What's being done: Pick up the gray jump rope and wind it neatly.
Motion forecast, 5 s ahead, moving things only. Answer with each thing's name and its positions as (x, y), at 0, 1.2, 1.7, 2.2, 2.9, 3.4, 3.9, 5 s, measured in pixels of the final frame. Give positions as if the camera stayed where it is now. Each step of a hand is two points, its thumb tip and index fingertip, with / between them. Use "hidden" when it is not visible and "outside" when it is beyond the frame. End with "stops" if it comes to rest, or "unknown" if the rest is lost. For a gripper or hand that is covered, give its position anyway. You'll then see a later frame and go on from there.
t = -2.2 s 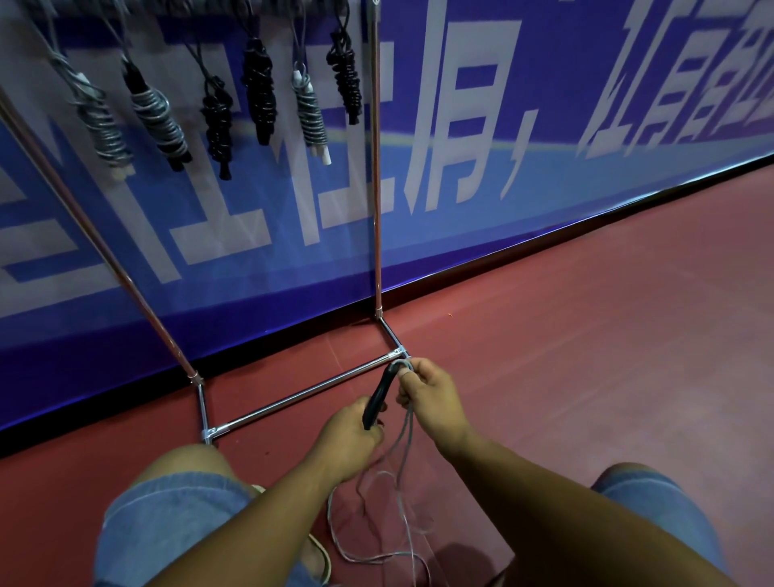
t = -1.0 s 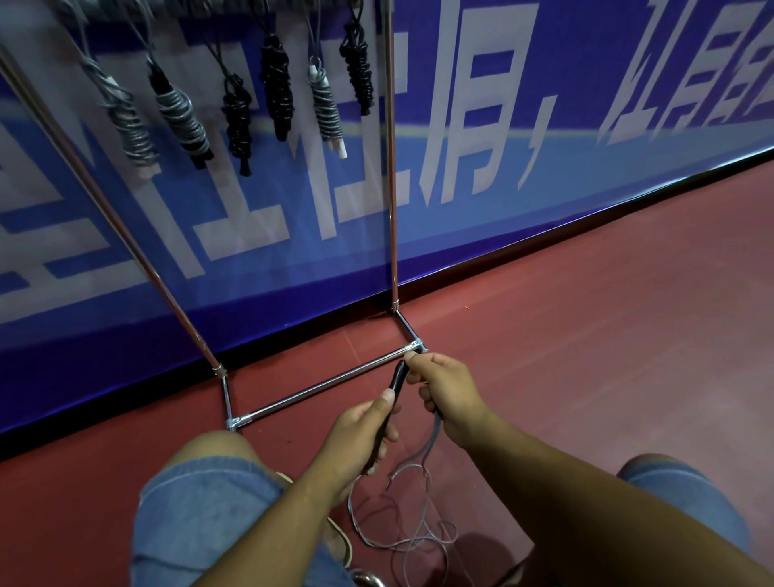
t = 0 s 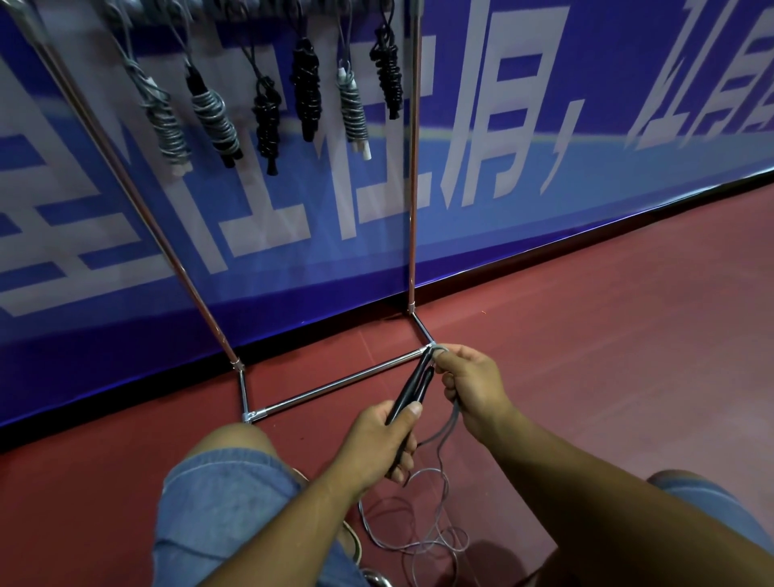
gray jump rope with black handles: (410, 395) (370, 362) (348, 357) (365, 351) (396, 381) (397, 429) (403, 471) (417, 382)
left hand: (417, 406)/(418, 419) (399, 353)/(390, 378) (360, 353)/(371, 372) (383, 361)/(378, 371) (400, 411)/(398, 407) (386, 440)/(387, 439) (377, 485)/(374, 476) (419, 409)/(432, 365)
right hand: (435, 358)/(429, 355) (390, 392)/(372, 387) (377, 410)/(362, 384) (409, 387)/(410, 391) (418, 379)/(411, 376) (403, 410)/(391, 415) (397, 450)/(405, 440) (413, 404)/(405, 401)

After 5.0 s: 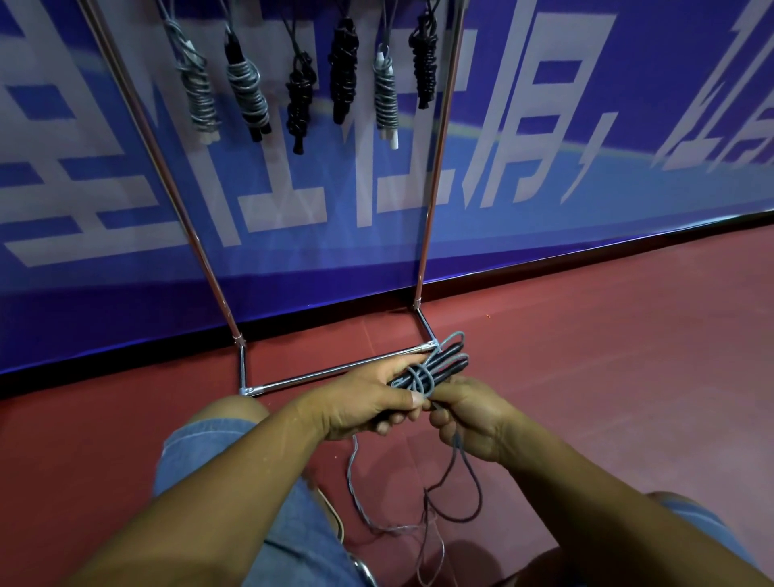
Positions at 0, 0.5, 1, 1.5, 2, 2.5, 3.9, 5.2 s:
gray jump rope with black handles: (423, 376) (415, 358) (420, 357) (416, 351) (397, 352) (381, 351) (388, 413) (409, 412)
left hand: (423, 403)/(440, 362) (415, 384)/(430, 344) (416, 384)/(436, 340) (410, 335)/(420, 363) (388, 348)/(396, 358) (377, 345)/(376, 350) (392, 424)/(401, 413) (402, 414)/(409, 400)
right hand: (416, 398)/(409, 393) (422, 366)/(411, 382) (432, 342)/(411, 372) (410, 345)/(407, 382) (392, 365)/(393, 389) (385, 377)/(394, 401) (398, 418)/(416, 420) (413, 379)/(427, 406)

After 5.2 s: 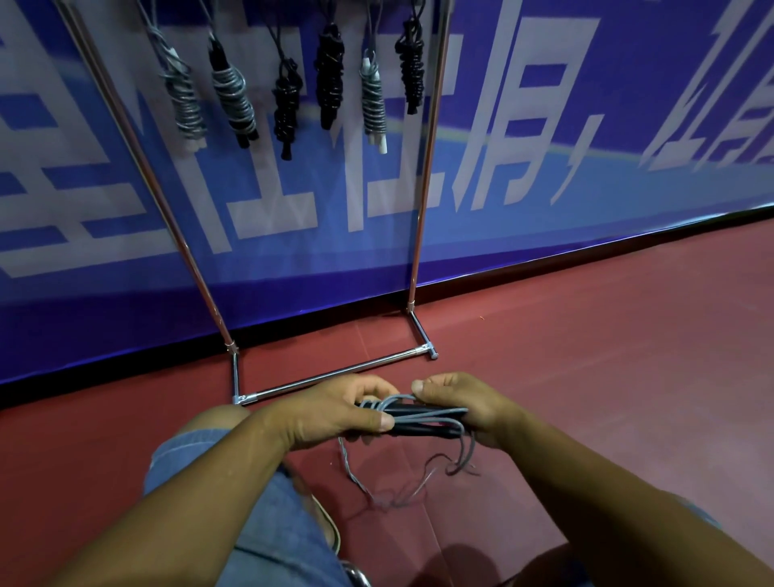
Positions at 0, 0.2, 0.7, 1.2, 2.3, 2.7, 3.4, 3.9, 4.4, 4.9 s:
gray jump rope with black handles: (402, 418) (396, 392) (380, 372) (369, 391) (376, 460) (380, 423) (366, 380) (363, 401) (355, 428) (363, 438)
left hand: (394, 420)/(401, 405) (391, 403)/(397, 380) (374, 381)/(377, 367) (371, 405)/(374, 385) (375, 456)/(359, 457) (367, 416)/(369, 405) (356, 371)/(364, 377) (368, 399)/(368, 394) (358, 382)/(347, 411) (357, 392)/(373, 377)
right hand: (405, 384)/(420, 411) (409, 399)/(401, 405) (381, 403)/(375, 424) (383, 413)/(385, 426) (367, 437)/(381, 436) (371, 399)/(382, 419) (366, 410)/(357, 424) (369, 421)/(383, 432) (356, 412)/(370, 418) (361, 424)/(374, 423)

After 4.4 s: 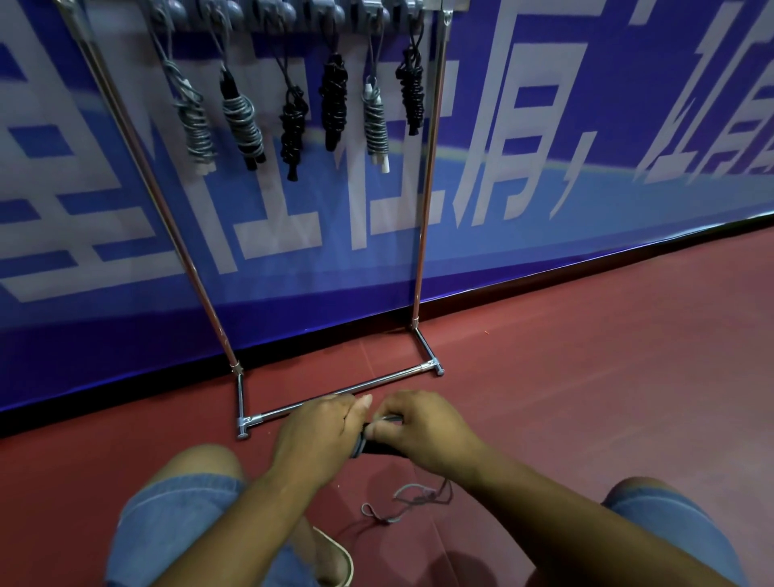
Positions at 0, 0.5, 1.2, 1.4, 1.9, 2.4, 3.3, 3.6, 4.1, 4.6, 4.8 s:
gray jump rope with black handles: (366, 443) (375, 454) (390, 466) (400, 472) (392, 438) (368, 409) (374, 473) (382, 455) (361, 399) (355, 451) (361, 460)
left hand: (368, 396)/(357, 427) (368, 405)/(383, 391) (387, 419)/(373, 444) (396, 426)/(382, 441) (387, 404)/(376, 428) (350, 386)/(346, 406) (381, 421)/(357, 451) (385, 429)/(372, 437) (350, 381)/(355, 400) (363, 417)/(346, 439) (353, 410)/(341, 447)
right hand: (367, 427)/(381, 432) (372, 439)/(385, 437) (377, 441)/(399, 447) (385, 449)/(394, 458) (386, 422)/(384, 434) (365, 447)/(378, 462) (368, 445)/(387, 454) (370, 428)/(378, 447) (368, 425)/(362, 449) (362, 447)/(377, 461) (371, 437)/(385, 451)

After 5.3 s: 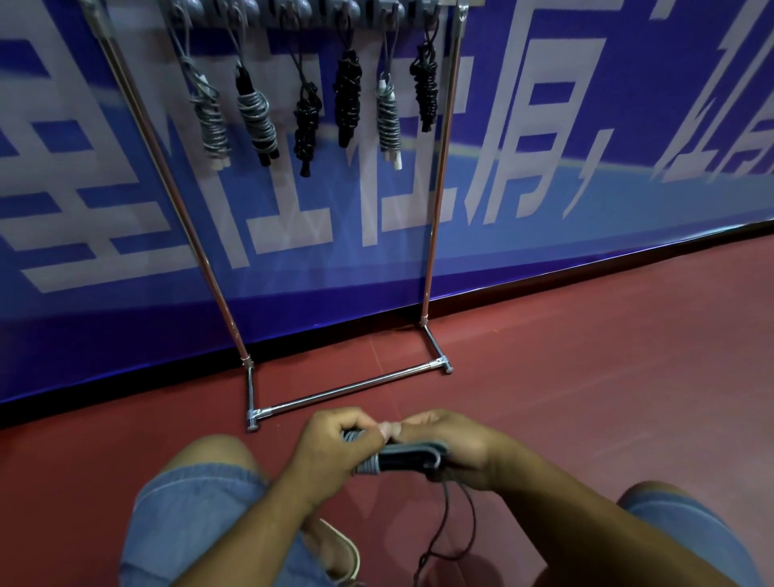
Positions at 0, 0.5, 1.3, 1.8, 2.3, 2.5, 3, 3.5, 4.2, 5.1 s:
gray jump rope with black handles: (389, 456) (375, 401) (381, 467) (393, 460) (393, 456) (377, 453) (394, 440) (370, 401) (373, 478) (371, 420)
left hand: (390, 427)/(382, 442) (360, 378)/(359, 413) (383, 415)/(351, 444) (397, 435)/(385, 433) (405, 444)/(387, 449) (401, 455)/(366, 461) (407, 452)/(384, 448) (382, 390)/(372, 387) (409, 445)/(362, 458) (385, 383)/(381, 400)
right hand: (382, 429)/(392, 452) (385, 430)/(375, 450) (388, 445)/(404, 452) (386, 435)/(399, 450) (392, 437)/(397, 450) (379, 432)/(389, 442) (387, 422)/(390, 443) (387, 418)/(383, 448) (385, 452)/(408, 445) (399, 398)/(393, 431)

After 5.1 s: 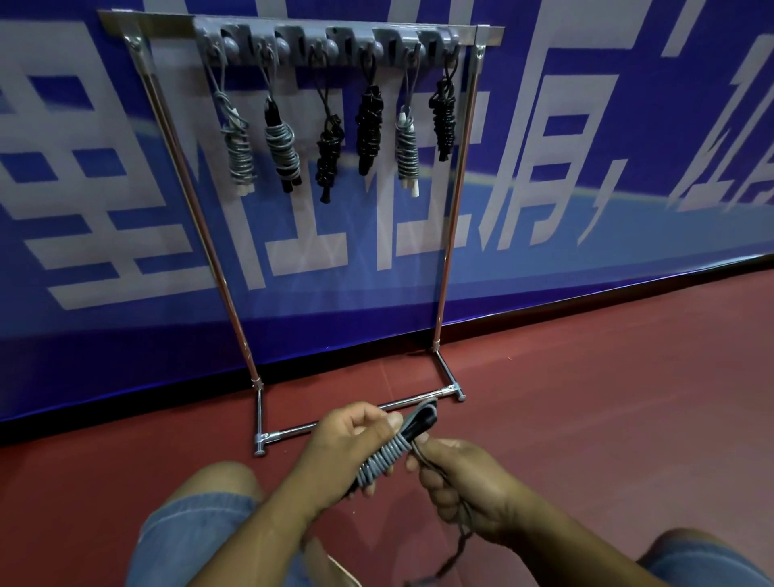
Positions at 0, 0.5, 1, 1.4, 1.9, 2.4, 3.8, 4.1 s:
gray jump rope with black handles: (387, 453) (376, 447) (395, 502) (403, 483) (389, 453) (387, 445) (392, 506) (395, 519)
left hand: (403, 414)/(397, 432) (391, 434)/(383, 421) (399, 469)/(369, 488) (426, 481)/(413, 479) (406, 437)/(400, 426) (403, 438)/(391, 414) (387, 461)/(361, 497) (393, 468)/(368, 503)
right hand: (415, 430)/(409, 465) (410, 484)/(421, 488) (401, 457)/(417, 475) (406, 440)/(428, 458) (413, 452)/(409, 472) (412, 471)/(429, 486) (401, 477)/(431, 494) (410, 488)/(417, 509)

